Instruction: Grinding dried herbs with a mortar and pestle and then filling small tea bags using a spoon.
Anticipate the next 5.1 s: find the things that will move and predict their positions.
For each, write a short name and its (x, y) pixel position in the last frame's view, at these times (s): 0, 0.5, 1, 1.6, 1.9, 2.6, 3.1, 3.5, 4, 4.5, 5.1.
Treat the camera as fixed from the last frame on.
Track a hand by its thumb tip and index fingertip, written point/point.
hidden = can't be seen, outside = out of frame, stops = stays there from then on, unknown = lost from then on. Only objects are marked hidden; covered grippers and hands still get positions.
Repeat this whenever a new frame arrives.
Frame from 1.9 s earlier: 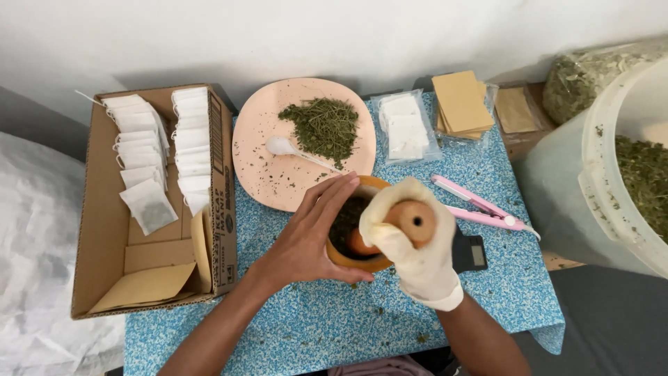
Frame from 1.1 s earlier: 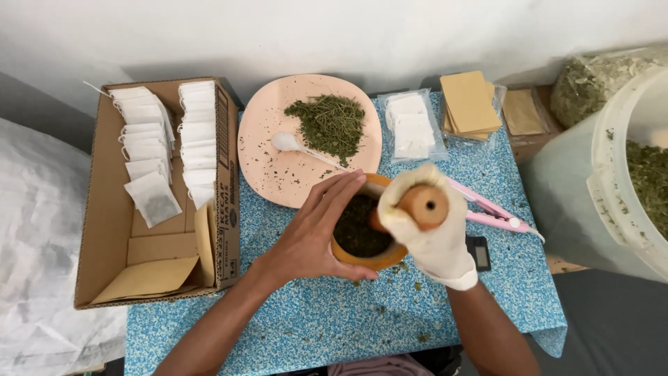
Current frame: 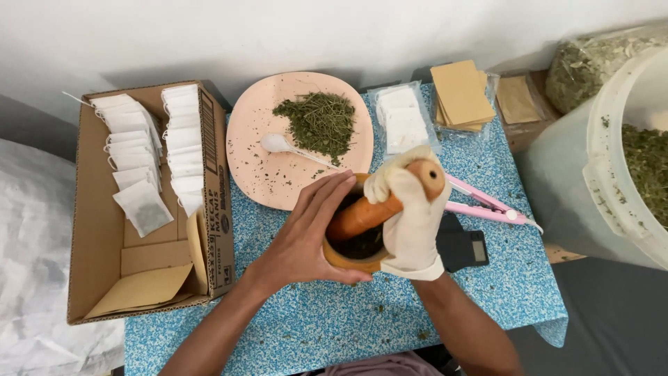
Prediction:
wooden pestle: (383, 205) (395, 225) (375, 209) (378, 224) (389, 198) (367, 217) (401, 201) (385, 221) (381, 226) (388, 222) (408, 234)
right hand: (390, 164)/(388, 177) (368, 210)/(392, 204) (361, 184)/(367, 190) (335, 205)/(349, 195) (394, 156)/(401, 164) (329, 200)/(340, 197) (413, 143)/(419, 157) (370, 212)/(374, 206) (343, 231)/(355, 215) (368, 221)/(376, 207) (379, 227)/(389, 217)

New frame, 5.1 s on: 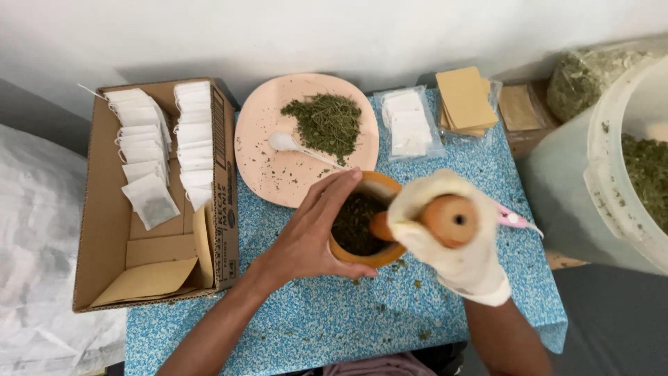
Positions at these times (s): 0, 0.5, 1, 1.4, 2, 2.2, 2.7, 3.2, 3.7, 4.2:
wooden pestle: (421, 222) (403, 206) (416, 213) (393, 215) (403, 219) (416, 222) (403, 216) (406, 204) (413, 206) (389, 216)
left hand: (374, 277)/(359, 172) (393, 282)/(343, 177) (383, 275)/(349, 172) (371, 282)/(365, 170) (375, 279)/(361, 175) (390, 273)/(358, 181) (380, 267)/(363, 185) (381, 276)/(353, 171) (374, 281)/(348, 173) (372, 279)/(357, 169)
right hand: (393, 216)/(403, 206) (366, 201)/(380, 190) (386, 202)/(401, 194) (377, 206)/(387, 194) (379, 211)/(392, 204) (388, 209)/(399, 201) (376, 200)/(393, 193) (401, 184)/(419, 175) (390, 180)/(410, 181) (363, 195)/(382, 190)

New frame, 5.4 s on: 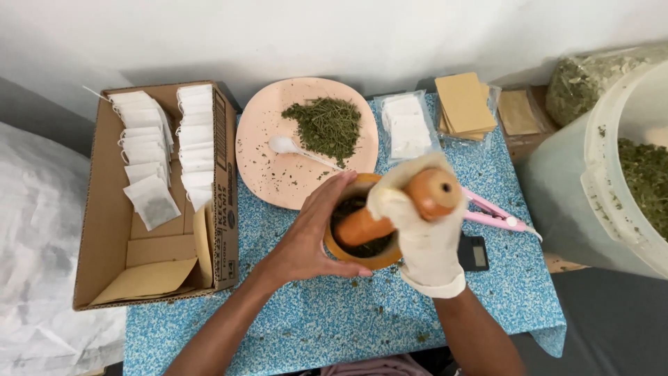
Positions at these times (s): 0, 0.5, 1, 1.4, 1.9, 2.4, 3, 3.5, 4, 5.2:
wooden pestle: (392, 212) (413, 231) (386, 190) (393, 214) (353, 206) (391, 204) (383, 196) (360, 216) (374, 211) (393, 188)
left hand: (368, 279)/(350, 177) (368, 278)/(348, 176) (368, 279)/(348, 174) (376, 283)/(342, 183) (370, 290)/(358, 193) (370, 285)/(353, 176) (371, 288)/(353, 177) (378, 293)/(356, 192) (379, 293)/(343, 175) (380, 285)/(355, 178)
right hand: (360, 189)/(376, 186) (378, 217)/(395, 207) (374, 153)/(390, 155) (358, 200)/(367, 193) (317, 204)/(328, 200) (397, 158)/(406, 157) (377, 148)/(385, 151) (325, 214)/(330, 211) (347, 200)/(356, 195) (391, 149)/(401, 145)

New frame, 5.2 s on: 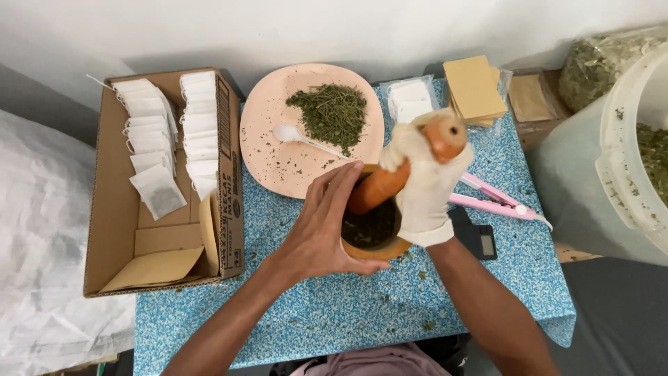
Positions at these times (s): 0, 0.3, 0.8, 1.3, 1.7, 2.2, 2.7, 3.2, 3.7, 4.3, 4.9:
wooden pestle: (399, 172) (403, 199) (397, 171) (401, 195) (396, 172) (386, 187) (389, 177) (363, 199) (362, 219) (408, 207) (396, 183)
right hand: (397, 132)/(407, 128) (381, 163)/(393, 170) (388, 128)/(413, 126) (379, 154)/(392, 159) (397, 120)/(407, 128) (352, 176)/(367, 176) (370, 143)/(381, 145) (333, 231)/(343, 219) (321, 230)/(330, 225) (400, 176)/(416, 183) (386, 150)/(410, 154)

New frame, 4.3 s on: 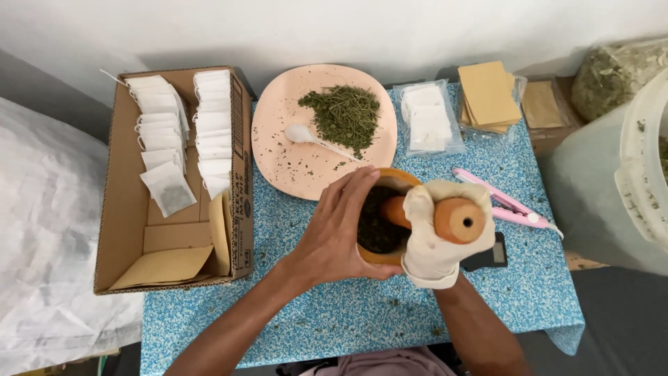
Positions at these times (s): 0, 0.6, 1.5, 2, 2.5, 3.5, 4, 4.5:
wooden pestle: (428, 215) (416, 190) (420, 183) (404, 190) (420, 196) (407, 206) (413, 205) (440, 216)
right hand: (421, 183)/(437, 192) (407, 157)/(432, 162) (412, 153)/(431, 152) (372, 178)/(388, 175) (400, 185)/(410, 181) (374, 206)/(391, 191) (385, 223)/(391, 207) (419, 267)/(425, 235)

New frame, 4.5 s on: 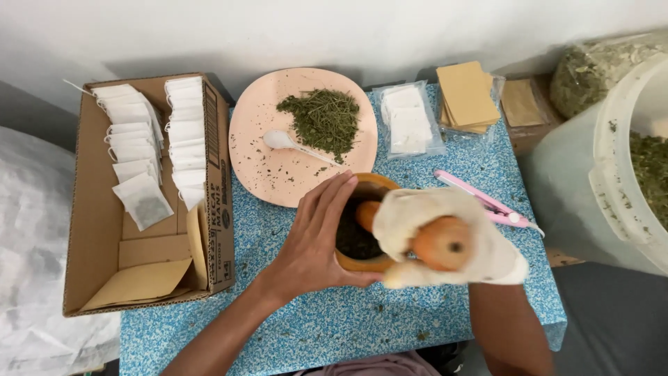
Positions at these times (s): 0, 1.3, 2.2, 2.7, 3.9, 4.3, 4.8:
wooden pestle: (409, 230) (394, 208) (406, 202) (405, 220) (415, 214) (417, 212) (412, 227)
right hand: (389, 283)/(394, 250) (356, 213)/(373, 198) (394, 182)/(408, 179) (364, 212)/(379, 208) (381, 204)/(403, 196) (384, 197)/(407, 194) (379, 227)/(398, 215)

